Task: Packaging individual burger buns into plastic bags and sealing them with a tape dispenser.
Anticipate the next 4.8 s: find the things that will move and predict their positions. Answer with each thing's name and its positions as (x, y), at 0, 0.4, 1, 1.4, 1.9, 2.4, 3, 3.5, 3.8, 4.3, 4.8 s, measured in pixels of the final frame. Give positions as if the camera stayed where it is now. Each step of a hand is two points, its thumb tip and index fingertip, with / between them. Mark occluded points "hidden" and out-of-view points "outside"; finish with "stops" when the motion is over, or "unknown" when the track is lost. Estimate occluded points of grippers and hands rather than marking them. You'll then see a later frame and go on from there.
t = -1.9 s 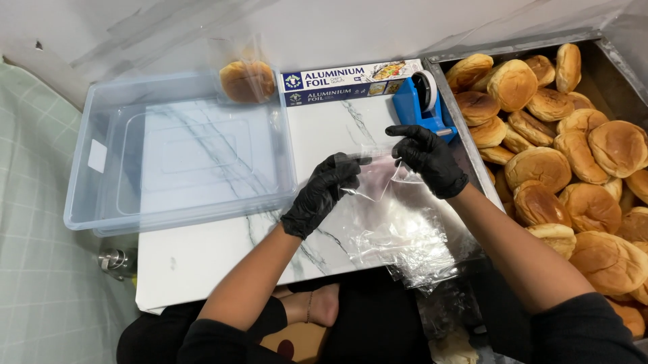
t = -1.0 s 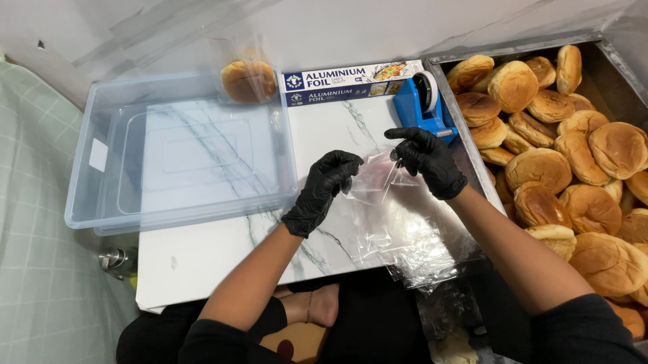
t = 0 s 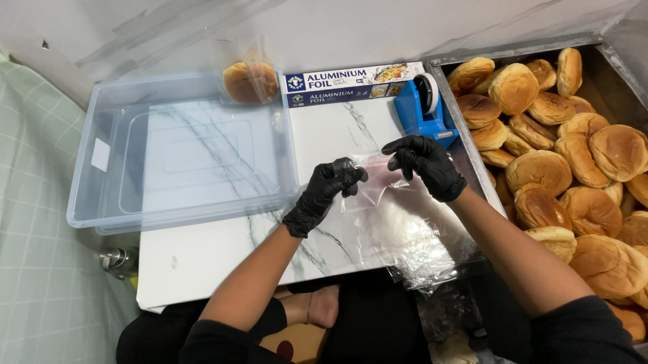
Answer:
clear plastic bag: (377, 194) (380, 192) (379, 194) (379, 194) (383, 201) (371, 209) stops
dark-topped burger bun: (542, 208) (542, 208) (542, 208) (542, 208) (542, 208) (527, 207) (553, 198) (548, 133) (538, 126) stops
pale burger bun: (551, 243) (551, 243) (551, 243) (551, 243) (551, 243) (551, 243) (551, 243) (551, 243) (535, 245) (531, 223) (531, 223)
left hand: (364, 171)/(361, 176) (358, 170)/(356, 171) (350, 166)/(348, 169) (350, 166)/(347, 166) (356, 175)/(356, 168) (359, 179)/(359, 172) (359, 178)/(359, 171) (357, 174)/(355, 167) (359, 176)/(358, 169) (354, 176)/(352, 169) (350, 178)/(351, 170)
right hand: (401, 151)/(389, 148) (407, 145)/(398, 134) (409, 143)/(400, 133) (403, 147)/(397, 132) (409, 154)/(407, 137) (494, 208)/(533, 201) (547, 195)/(567, 184) (540, 156)/(565, 121) (527, 259)/(531, 225) (526, 220)/(534, 201) (516, 181)/(545, 157)

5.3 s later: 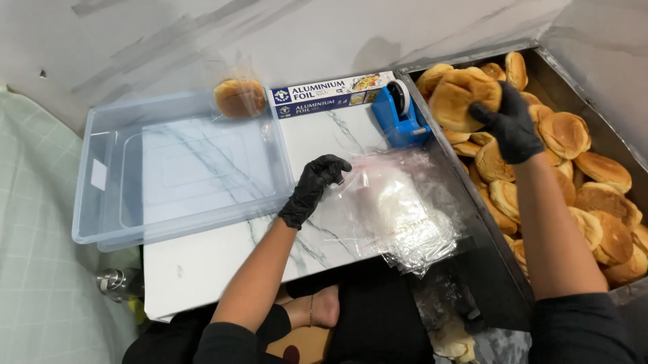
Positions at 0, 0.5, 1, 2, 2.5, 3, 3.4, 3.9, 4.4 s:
clear plastic bag: (362, 197) (370, 199) (364, 189) (362, 179) stops
creased golden burger bun: (464, 100) (365, 138) (359, 137) (361, 150) (361, 166) (360, 171) (362, 179) (357, 168) (358, 170)
left hand: (338, 168)/(344, 166) (347, 174)/(348, 172) (342, 163)/(342, 161) (336, 154)/(334, 157) (334, 152)/(332, 155) (335, 152)/(333, 154) (336, 152)/(333, 154) (344, 160)/(326, 159) (329, 147)/(322, 155)
right hand: (476, 111)/(481, 89) (372, 132)/(369, 118) (372, 132)/(366, 107) (366, 147)/(358, 119) (364, 149)/(352, 140) (362, 156)/(346, 147) (365, 161)/(352, 152) (360, 147)/(346, 140) (365, 155)/(359, 137)

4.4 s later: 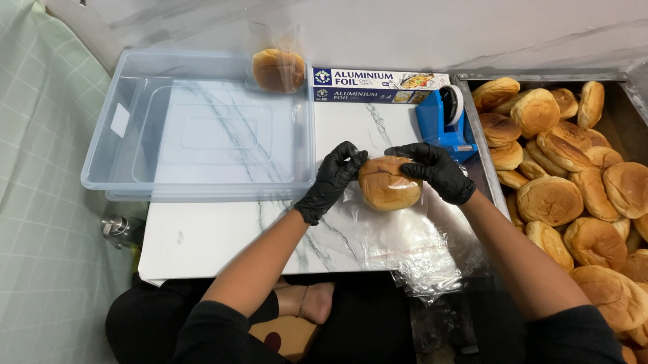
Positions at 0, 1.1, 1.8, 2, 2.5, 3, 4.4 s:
clear plastic bag: (388, 197) (389, 192) (384, 193) (384, 193) (398, 154) (380, 166) (376, 173)
creased golden burger bun: (390, 183) (390, 178) (385, 188) (383, 187) (406, 148) (381, 161) (369, 175)
left hand: (365, 152)/(355, 159) (375, 175)/(368, 155) (377, 180)/(370, 153) (377, 179)/(370, 152) (338, 138)/(366, 142) (362, 148)/(368, 146) (346, 140)/(364, 144)
right hand: (402, 170)/(400, 149) (414, 144)/(415, 137) (400, 165)/(401, 155) (396, 179)/(398, 158) (422, 140)/(435, 132) (408, 143)/(417, 151) (403, 173)/(412, 178)

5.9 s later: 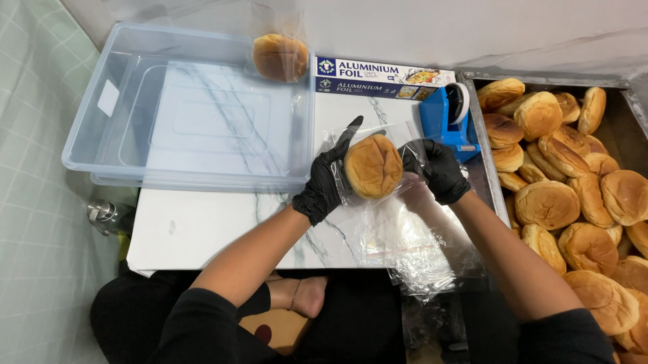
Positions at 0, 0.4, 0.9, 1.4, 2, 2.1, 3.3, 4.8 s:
clear plastic bag: (377, 164) (377, 169) (389, 152) (391, 157) (393, 149) (393, 148) (388, 155) (384, 155)
creased golden burger bun: (373, 167) (368, 170) (379, 153) (384, 158) (385, 149) (385, 148) (378, 155) (371, 156)
left hand: (347, 132)/(361, 128) (352, 140)/(364, 138) (368, 145)/(370, 137) (371, 147)/(371, 138) (359, 152)/(376, 143) (360, 151)/(378, 143) (357, 132)/(374, 146) (369, 150)/(368, 141)
right hand: (401, 160)/(408, 155) (403, 158)/(402, 161) (415, 150)/(415, 146) (423, 171)/(413, 154) (405, 171)/(407, 137) (408, 159)/(404, 147) (406, 155)/(399, 158) (410, 150)/(402, 137)

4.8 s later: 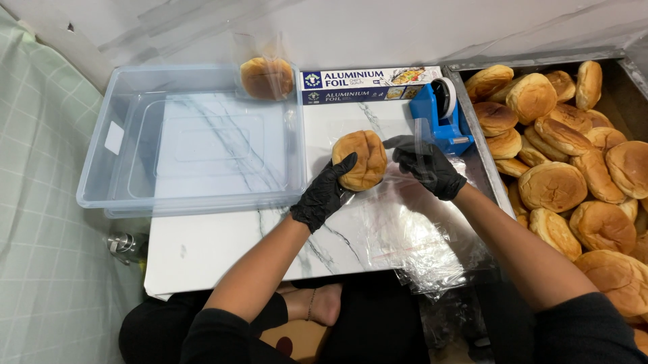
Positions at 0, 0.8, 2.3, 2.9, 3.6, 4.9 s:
clear plastic bag: (373, 158) (365, 155) (364, 140) (387, 148) stops
creased golden burger bun: (359, 160) (354, 158) (353, 151) (387, 159) stops
left hand: (356, 155)/(356, 146) (353, 155)/(352, 149) (344, 148)/(342, 138) (365, 157)/(364, 138) (358, 152)/(371, 135) (354, 152)/(355, 144)
right hand: (398, 149)/(389, 138) (411, 139)/(402, 137) (389, 152)/(388, 156) (419, 129)/(420, 134) (421, 133)/(417, 134) (420, 131)/(414, 134)

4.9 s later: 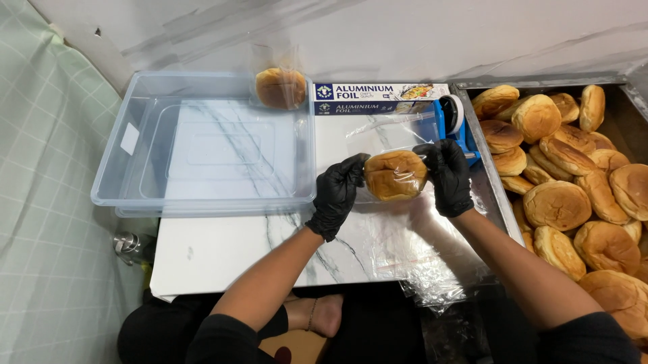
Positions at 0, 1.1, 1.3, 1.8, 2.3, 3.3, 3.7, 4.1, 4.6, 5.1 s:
clear plastic bag: (394, 165) (409, 157) (392, 166) (379, 160) (373, 154) (373, 155) (371, 153) (371, 154) (383, 161) (389, 167)
creased golden burger bun: (395, 175) (408, 169) (397, 179) (383, 170) (377, 164) (374, 165) (372, 164) (372, 164) (381, 174) (385, 179)
left hand: (364, 164)/(366, 156) (373, 169)/(371, 156) (389, 188)/(383, 166) (379, 173)/(368, 157) (371, 166)/(362, 153) (367, 166)/(358, 155) (368, 162)/(356, 152) (367, 164)/(357, 153) (381, 171)/(368, 156) (379, 179)/(371, 164)
right hand: (430, 146)/(424, 149) (446, 140)/(442, 146) (433, 146)/(425, 150) (446, 135)/(442, 133) (410, 167)/(414, 150) (408, 173)/(411, 169) (416, 163)/(416, 164) (417, 160)/(415, 164) (418, 158)/(418, 164) (419, 156)/(423, 161)

